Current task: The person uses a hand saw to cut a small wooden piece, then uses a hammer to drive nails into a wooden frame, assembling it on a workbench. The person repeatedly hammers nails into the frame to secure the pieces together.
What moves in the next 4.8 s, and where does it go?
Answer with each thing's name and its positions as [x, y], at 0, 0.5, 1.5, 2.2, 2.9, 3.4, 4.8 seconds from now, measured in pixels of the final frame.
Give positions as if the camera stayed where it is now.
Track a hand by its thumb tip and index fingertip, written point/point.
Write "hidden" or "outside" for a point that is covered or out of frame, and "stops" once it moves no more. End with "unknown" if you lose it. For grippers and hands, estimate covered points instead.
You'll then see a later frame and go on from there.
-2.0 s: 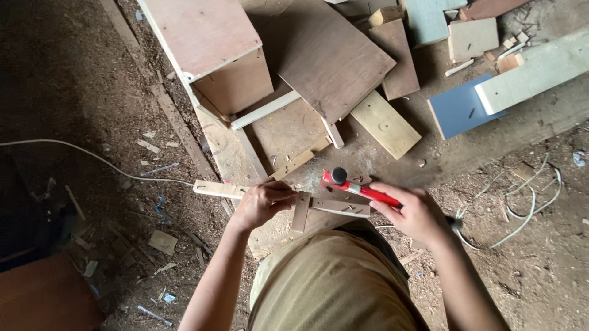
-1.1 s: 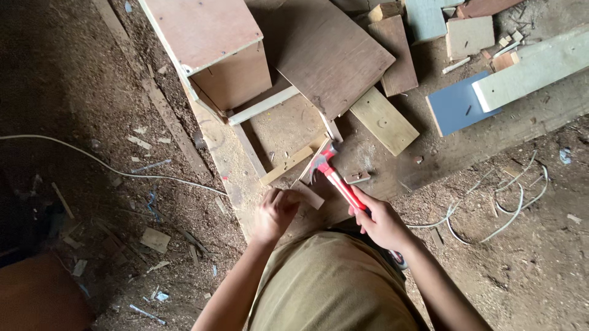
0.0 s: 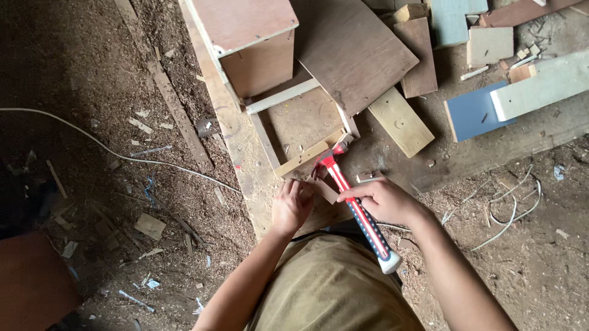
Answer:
red, white and blue claw hammer: [357, 207] [342, 184] [288, 173] [275, 185] [277, 183] [299, 178] [288, 180]
long wooden strip with nailed crosspiece: [306, 181] [284, 197] [284, 194] [279, 199] [279, 196] stops
left hand: [310, 198]/[303, 185] [303, 201]/[305, 195] [298, 187]/[292, 183] [275, 188]/[266, 181] [263, 187]/[255, 188] [257, 184]/[252, 180] [269, 172]/[262, 171]
right hand: [357, 198]/[342, 200] [324, 187]/[331, 186] [276, 174]/[283, 174] [258, 190]/[258, 179] [261, 183]/[262, 177] [289, 177]/[283, 169] [265, 174]/[265, 166]

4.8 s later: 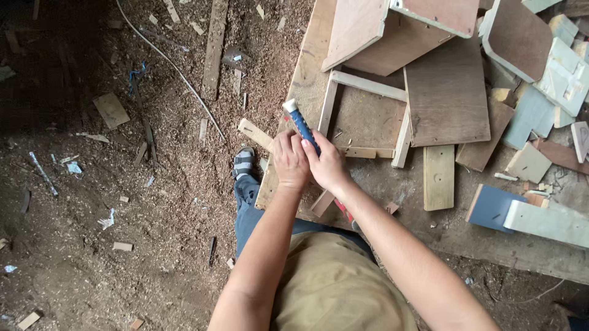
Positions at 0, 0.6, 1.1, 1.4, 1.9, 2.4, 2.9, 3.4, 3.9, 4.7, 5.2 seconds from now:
red, white and blue claw hammer: [321, 160] [324, 158] [323, 159] [325, 164] [331, 165] [335, 162] [334, 160] [397, 167] [344, 172] [342, 168] [346, 175]
left hand: [304, 140]/[298, 136] [305, 143]/[299, 143] [306, 143]/[300, 142] [308, 144]/[301, 139] [307, 146]/[304, 140] [308, 146]/[305, 141] [312, 145]/[309, 142] [306, 150]/[304, 146] [306, 148]/[303, 146] [308, 144]/[306, 137] [308, 146]/[308, 140]
right hand: [306, 140]/[307, 133] [308, 135]/[310, 136] [309, 139]/[311, 137] [313, 146]/[315, 140] [320, 154]/[321, 150] [325, 147]/[325, 141] [324, 143]/[327, 142] [383, 151]/[375, 152] [336, 153]/[336, 151] [338, 145]/[335, 149] [341, 156]/[337, 154]

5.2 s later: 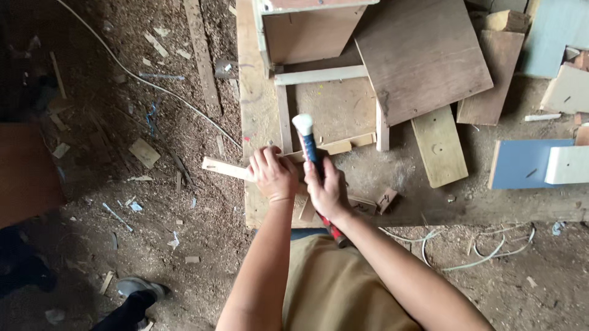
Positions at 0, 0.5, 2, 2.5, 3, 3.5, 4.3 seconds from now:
red, white and blue claw hammer: [320, 180] [319, 185] [378, 241] [376, 200] [369, 193] [358, 174] [366, 164]
long wooden strip with nailed crosspiece: [287, 185] [285, 179] [263, 196] [272, 198] [264, 199] [285, 196] [279, 164]
left hand: [281, 156]/[278, 150] [278, 152]/[275, 147] [275, 204]/[277, 193] [280, 202]/[276, 197] [274, 199]/[280, 192] [270, 199]/[272, 188] [282, 184]/[268, 162]
right hand: [308, 163]/[306, 159] [306, 176]/[305, 166] [420, 235]/[435, 237] [417, 220]/[416, 221] [414, 224]/[407, 216] [381, 208]/[385, 203] [356, 199]/[356, 194]

